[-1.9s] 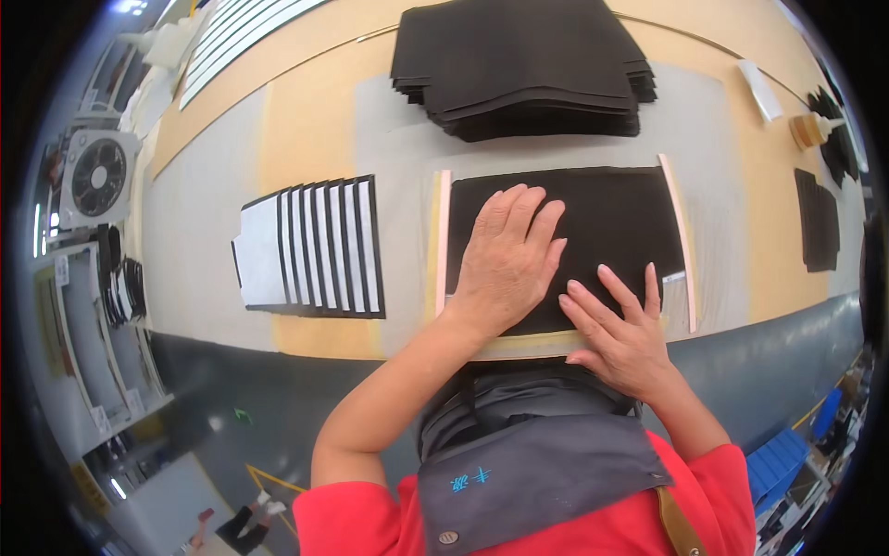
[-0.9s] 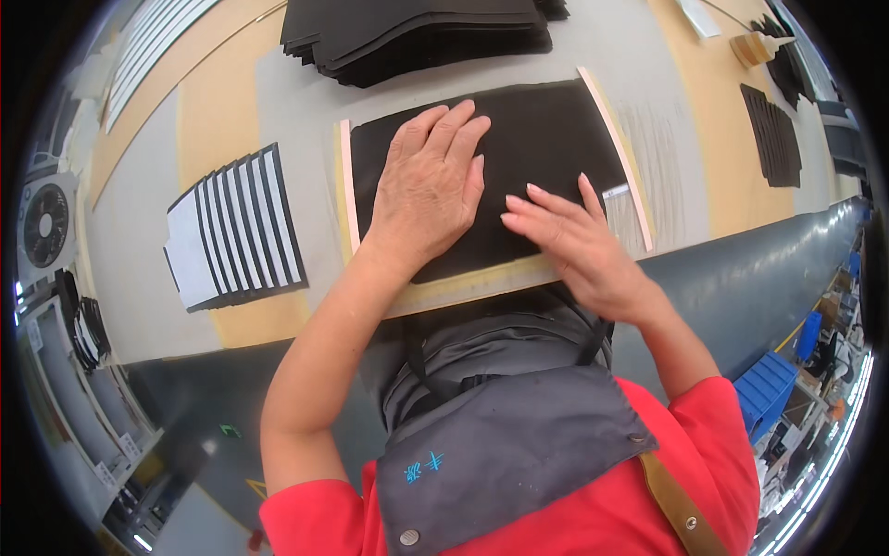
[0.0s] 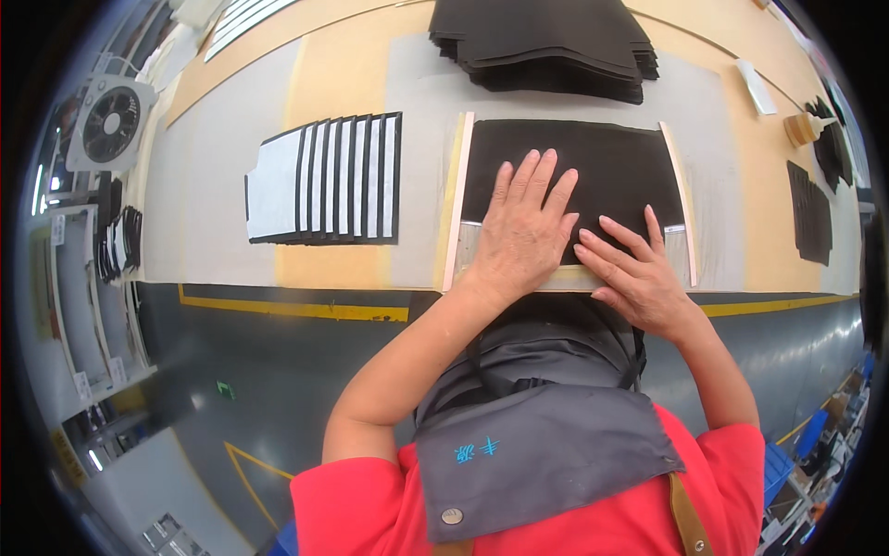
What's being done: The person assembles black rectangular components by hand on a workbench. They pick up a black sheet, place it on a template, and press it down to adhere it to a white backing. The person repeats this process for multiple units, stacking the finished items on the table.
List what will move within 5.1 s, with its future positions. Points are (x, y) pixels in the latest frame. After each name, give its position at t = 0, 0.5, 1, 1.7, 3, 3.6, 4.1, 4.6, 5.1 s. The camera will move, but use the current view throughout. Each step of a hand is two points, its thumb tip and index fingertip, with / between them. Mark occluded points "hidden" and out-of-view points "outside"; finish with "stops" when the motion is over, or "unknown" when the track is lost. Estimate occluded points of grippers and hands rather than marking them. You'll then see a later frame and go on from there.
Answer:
left hand: (569, 216)/(570, 171) (562, 224)/(567, 175) (586, 319)/(599, 252) (576, 323)/(592, 260) (546, 322)/(576, 281) (555, 323)/(584, 277) (560, 326)/(590, 278) (562, 307)/(568, 245) (551, 306)/(569, 252)
right hand: (595, 295)/(578, 250) (592, 299)/(578, 252) (587, 222)/(570, 164) (595, 227)/(595, 152) (555, 223)/(557, 157) (563, 222)/(565, 155) (566, 221)/(565, 154) (562, 217)/(564, 154) (562, 207)/(559, 153)

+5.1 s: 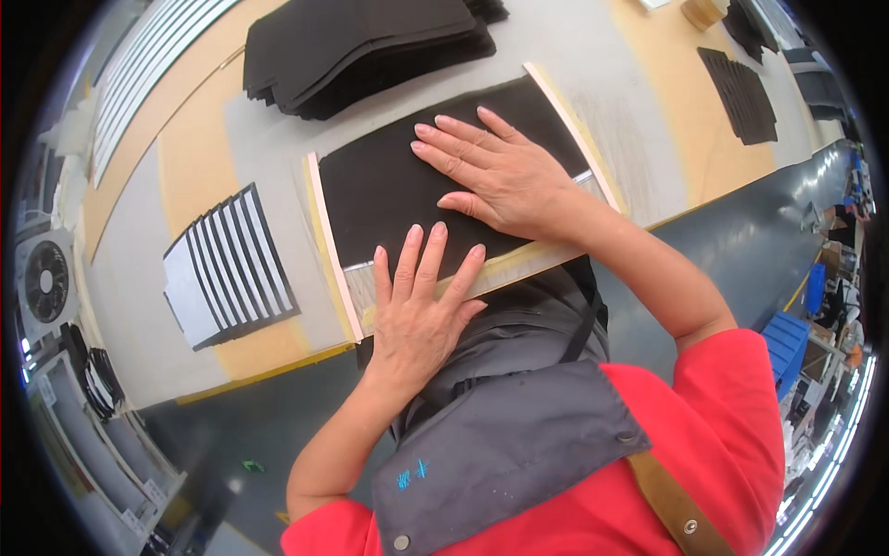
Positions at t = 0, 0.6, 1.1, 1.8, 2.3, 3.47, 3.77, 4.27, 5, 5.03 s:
large joined black fabric panel: (451, 183) (452, 184) (446, 190) (456, 188) (461, 181) (410, 75) (371, 14) stops
notched black fabric half panel: (750, 100) (750, 100) (750, 100) (750, 100) (750, 100) (750, 100) (750, 100) (759, 103) (731, 104) (734, 104)
left hand: (477, 304)/(472, 247) (498, 314)/(482, 248) (500, 311)/(485, 247) (430, 192)/(386, 130) unknown
right hand: (445, 205)/(423, 147) (440, 206)/(410, 150) (423, 166)/(394, 111) (511, 152)/(497, 90) (513, 95)/(511, 80) (523, 8)/(511, 2) outside (742, 95)/(746, 98) (753, 110)/(759, 116) (753, 110)/(758, 116)

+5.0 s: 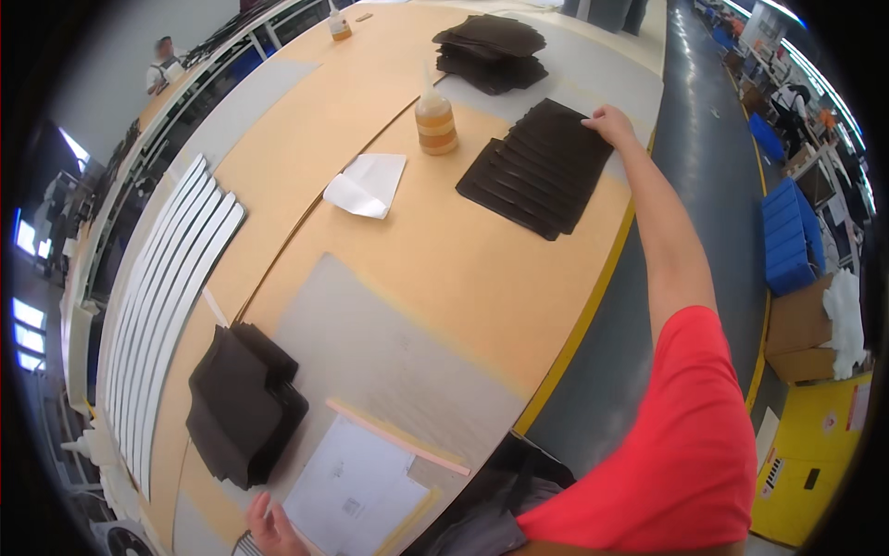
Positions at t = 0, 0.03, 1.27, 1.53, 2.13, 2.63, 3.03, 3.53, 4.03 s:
notched black fabric half panel: (563, 136) (564, 134) (582, 107) (572, 121) (377, 468) (377, 460) (374, 459) (370, 457) (369, 464)
left hand: (274, 503)/(262, 491) (275, 503)/(263, 491) (304, 516)/(294, 504) (318, 515)/(306, 503) (343, 529)/(328, 518) (382, 457)/(363, 437) (378, 458)/(362, 437) (381, 440)/(362, 416) (375, 441)/(354, 418)
right hand: (582, 120)/(592, 115) (581, 120)/(591, 116) (594, 87)/(597, 68) (598, 89)/(584, 64) (395, 449)/(372, 423) (405, 438)/(388, 418) (431, 461)/(405, 440) (427, 459)/(405, 440) (420, 460)/(402, 446)

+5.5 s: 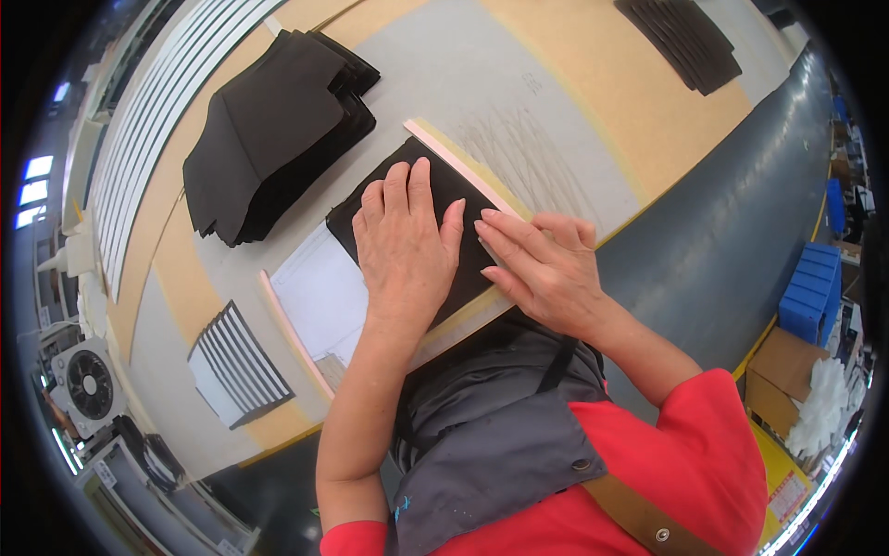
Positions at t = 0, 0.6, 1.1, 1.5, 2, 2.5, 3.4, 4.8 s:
notched black fabric half panel: (414, 229) (413, 233) (407, 236) (408, 241) (412, 239) (418, 236) (414, 241) (372, 305)
black half panel with white backing: (213, 386) (213, 386) (213, 386) (213, 386) (213, 386) (213, 386) (213, 386) (222, 364)
right hand: (493, 271)/(487, 230) (497, 270)/(490, 230) (499, 267)/(493, 227) (527, 249)/(519, 217) (508, 267)/(495, 239) (503, 268)/(490, 239) (494, 261)/(483, 225) (587, 235)/(579, 197)

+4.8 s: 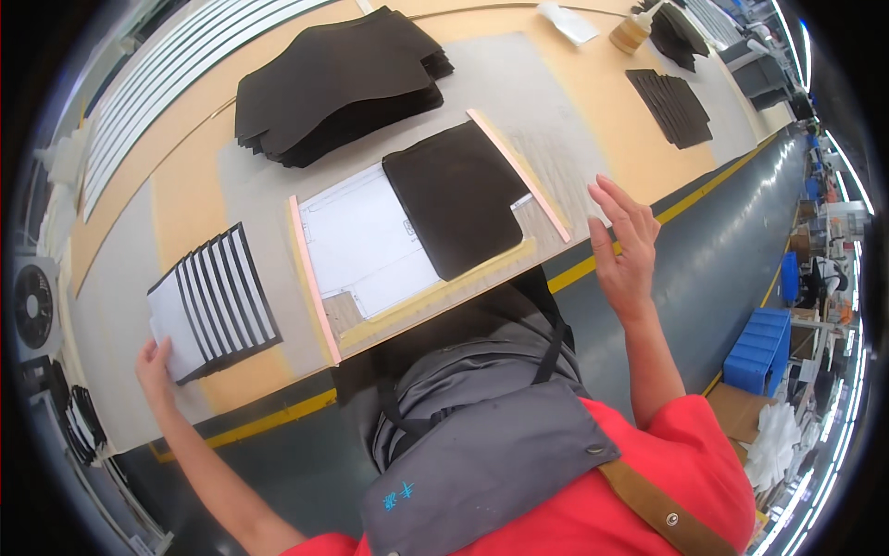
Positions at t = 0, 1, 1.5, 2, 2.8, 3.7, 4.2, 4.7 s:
black half panel with white backing: (175, 325) (169, 418) (353, 361) (360, 242) (337, 238) (362, 227) stops
left hand: (163, 339)/(154, 337) (173, 378)/(167, 397) (177, 409)/(196, 256) (357, 279)/(353, 263) (322, 270)/(319, 262) (348, 262)/(340, 250) stops
right hand: (592, 221)/(593, 188) (478, 237)/(457, 172) (374, 299)/(366, 271) (407, 251)/(424, 247) (476, 276)/(449, 236) (469, 283)/(445, 244) unknown

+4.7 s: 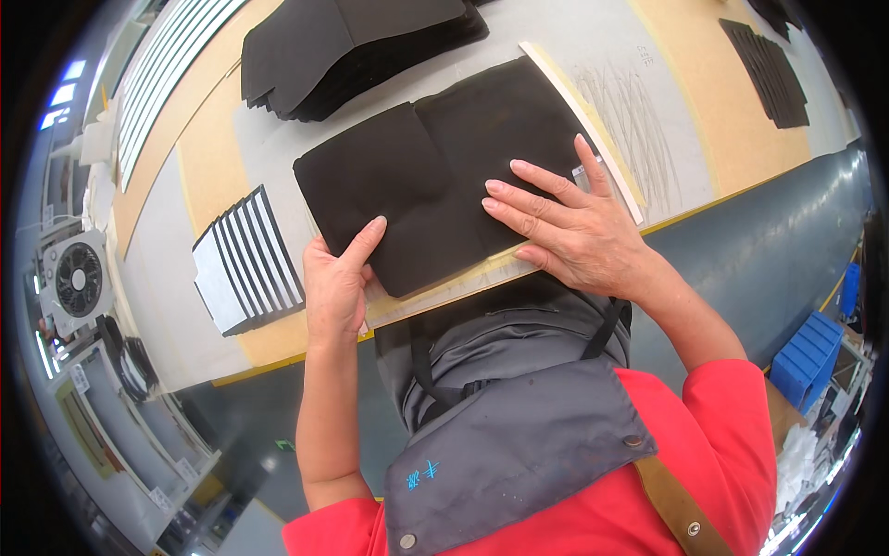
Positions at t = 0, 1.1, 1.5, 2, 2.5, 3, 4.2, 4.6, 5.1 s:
black half panel with white backing: (385, 195) (387, 194) (389, 194) (390, 193) (385, 194) (397, 199) stops
left hand: (379, 221)/(374, 207) (381, 217)/(374, 205) (382, 217)/(375, 204) (384, 214)/(379, 203) (383, 212)/(379, 203) (360, 221)/(349, 204) (361, 215)/(339, 202) stops

